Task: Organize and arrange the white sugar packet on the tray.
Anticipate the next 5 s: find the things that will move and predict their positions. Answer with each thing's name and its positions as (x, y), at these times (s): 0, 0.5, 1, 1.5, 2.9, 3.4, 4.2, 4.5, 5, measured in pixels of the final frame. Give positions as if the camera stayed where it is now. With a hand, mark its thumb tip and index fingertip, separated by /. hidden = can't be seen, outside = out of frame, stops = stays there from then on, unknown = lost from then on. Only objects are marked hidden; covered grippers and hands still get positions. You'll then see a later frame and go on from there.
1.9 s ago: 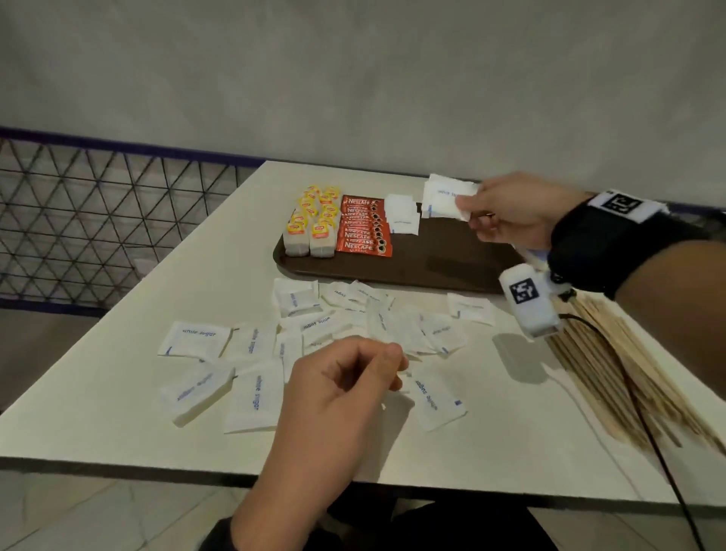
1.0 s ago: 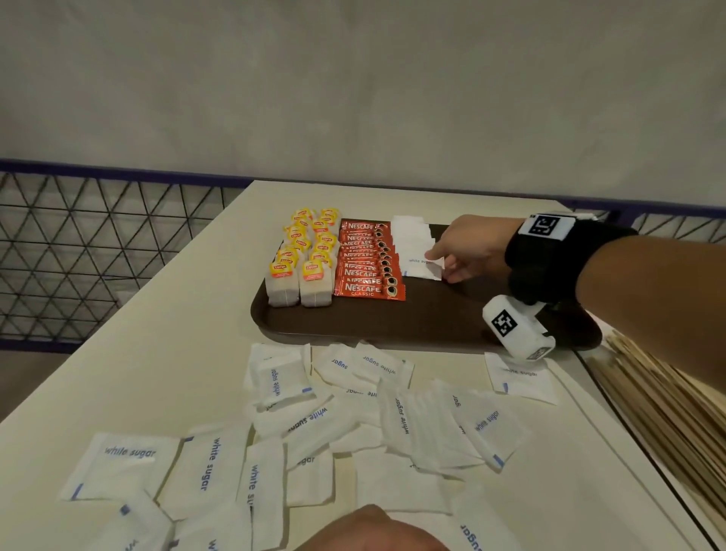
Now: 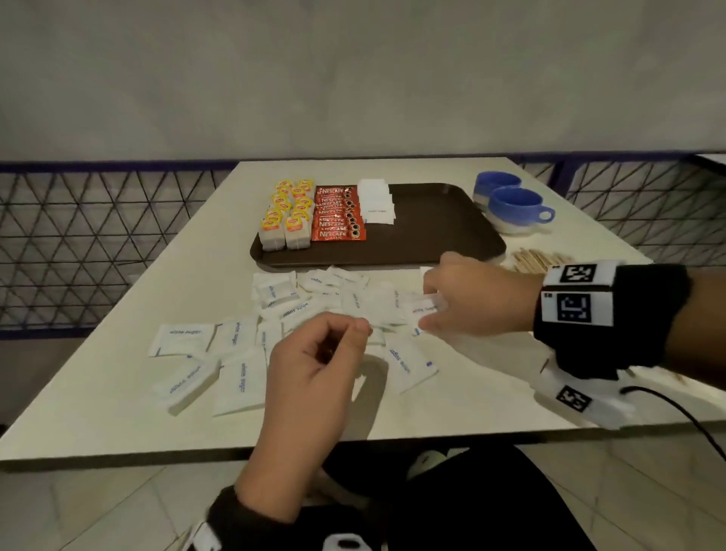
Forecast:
white sugar packet: (423, 310) (467, 346) (450, 354) (440, 348) (424, 335) (424, 337) (405, 338) (416, 343) (396, 203)
white sugar packet: (406, 362) (429, 390) (415, 388) (415, 384) hidden hidden hidden hidden hidden
left hand: (364, 322)/(374, 336) (447, 391)/(430, 380) (453, 399)/(419, 369) (463, 397)/(412, 361) (413, 364)/(392, 303) (406, 367)/(410, 331) (406, 364)/(402, 352) (415, 364)/(411, 351) (373, 353)/(377, 347)
right hand: (416, 322)/(428, 302) (461, 346)/(463, 350) (451, 365)/(444, 344) (446, 351)/(436, 345) (431, 351)/(425, 322) (432, 357)/(423, 330) (451, 342)/(450, 314) (425, 366)/(418, 350) (397, 210)/(400, 206)

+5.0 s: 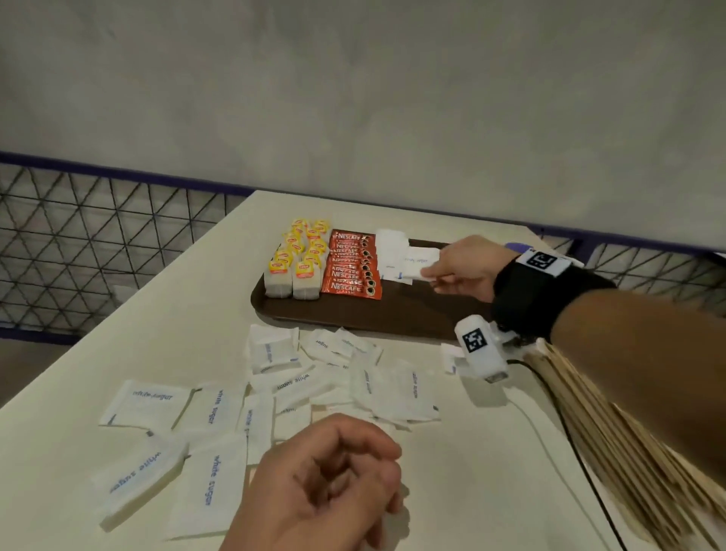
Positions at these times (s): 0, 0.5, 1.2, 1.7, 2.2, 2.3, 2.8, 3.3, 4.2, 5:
white sugar packet: (417, 262) hidden hidden hidden (400, 278) stops
white sugar packet: (455, 360) (455, 360) (455, 360) (455, 360) (455, 360) (462, 365) (481, 484) (507, 462) (448, 487) (415, 445)
white sugar packet: hidden (364, 431) (364, 431) (364, 431) (364, 431) hidden hidden hidden (408, 478) hidden

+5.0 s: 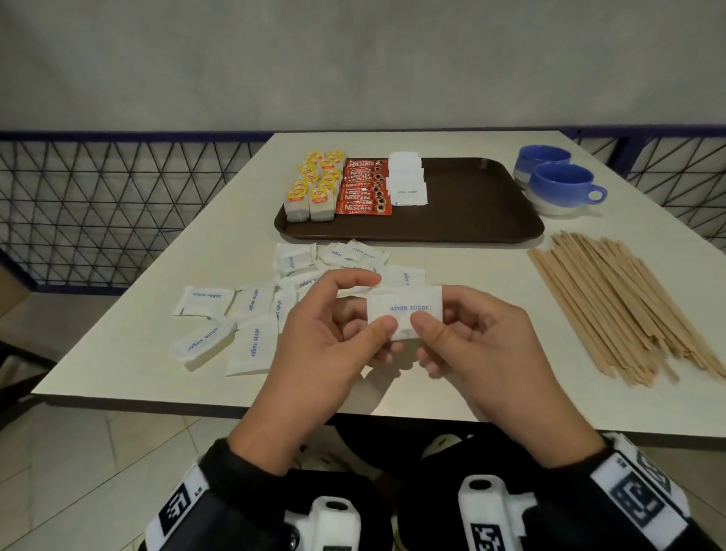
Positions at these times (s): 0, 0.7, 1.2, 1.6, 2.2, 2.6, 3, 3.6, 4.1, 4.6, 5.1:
white sugar packet: (405, 310) (403, 311) (407, 315) (431, 176) hidden hidden hidden (410, 202) stops
white sugar packet: (403, 277) (403, 277) (403, 277) (403, 277) (403, 277) (403, 277) (403, 277) (403, 277) (405, 292) (416, 319) (411, 317)
left hand: (389, 322)/(376, 282) (397, 329)/(402, 310) (398, 333)/(405, 325) (374, 318)/(376, 309) unknown
right hand: (418, 314)/(418, 287) (425, 316)/(432, 286) (410, 332)/(409, 325) (432, 186)/(434, 185) unknown

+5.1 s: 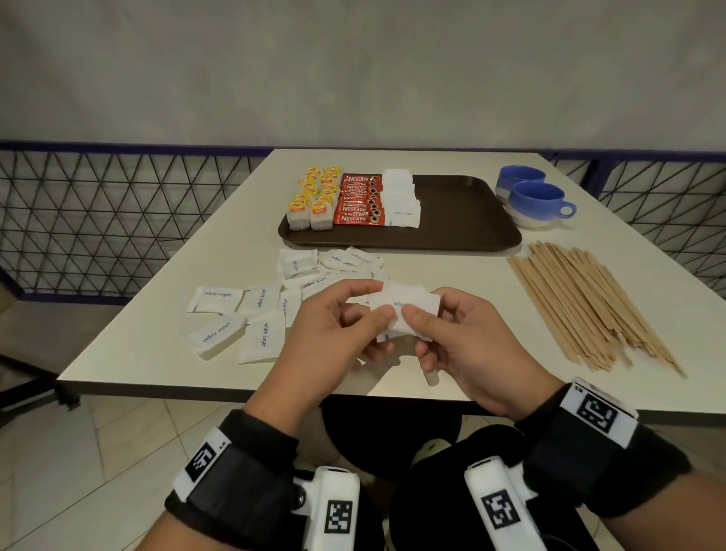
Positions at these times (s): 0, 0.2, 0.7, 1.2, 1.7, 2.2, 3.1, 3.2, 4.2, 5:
white sugar packet: (405, 309) (404, 306) (396, 306) (395, 310) (403, 323) hidden hidden hidden (424, 179) (424, 179)
white sugar packet: hidden hidden hidden hidden (373, 280) (373, 280) (373, 280) (373, 280) (373, 280) (417, 318)
left hand: (390, 308)/(386, 284) (390, 308)/(381, 284) (385, 316)/(381, 284) (383, 322)/(385, 289) (404, 339)/(402, 294) unknown
right hand: (408, 309)/(404, 309) (410, 305)/(404, 311) (410, 316)/(402, 305) (410, 319)/(396, 314) (421, 320)/(411, 320) unknown

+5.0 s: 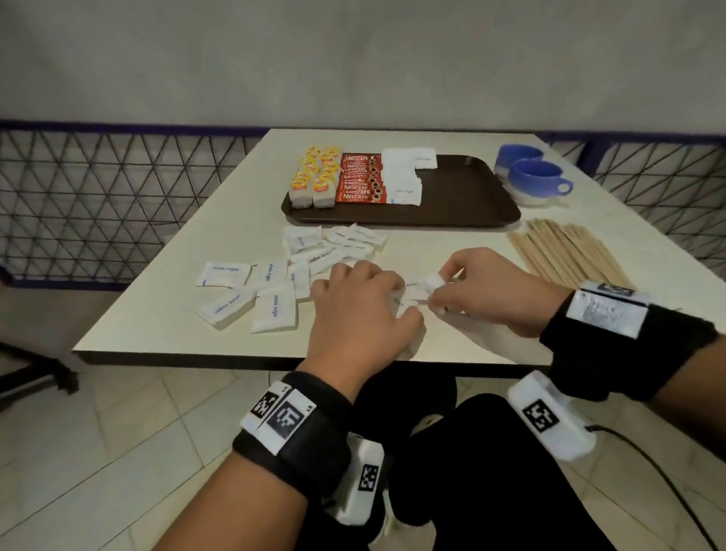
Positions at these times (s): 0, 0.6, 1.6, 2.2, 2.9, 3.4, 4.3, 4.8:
white sugar packet: (422, 290) (436, 299) (429, 301) (428, 299) (426, 281) (436, 277) (432, 283) (444, 165)
left hand: (416, 304)/(405, 286) (424, 305)/(401, 284) (424, 298)/(424, 291) (420, 298)/(423, 265) (415, 294)/(397, 240) (418, 292)/(406, 243) (409, 296)/(415, 272) (385, 278)/(391, 264)
right hand: (427, 300)/(437, 287) (430, 321)/(433, 283) (415, 309)/(435, 298) (438, 318)/(437, 258) (447, 290)/(449, 292) (453, 284)/(449, 280) (446, 289)/(444, 278) (455, 179)/(445, 174)

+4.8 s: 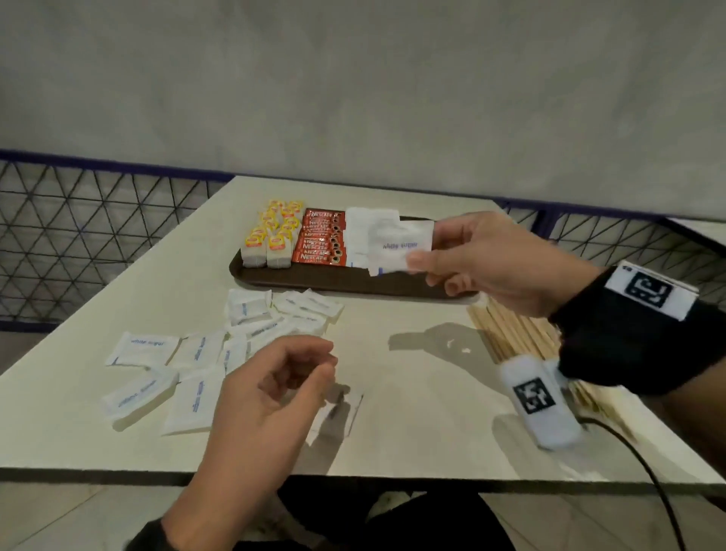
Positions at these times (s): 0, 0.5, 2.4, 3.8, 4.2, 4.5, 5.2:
white sugar packet: (339, 415) (339, 415) (339, 415) (449, 400) (430, 389) (399, 373) (366, 372)
white sugar packet: hidden hidden (296, 366) (366, 415) (372, 441) (337, 386) (352, 374)

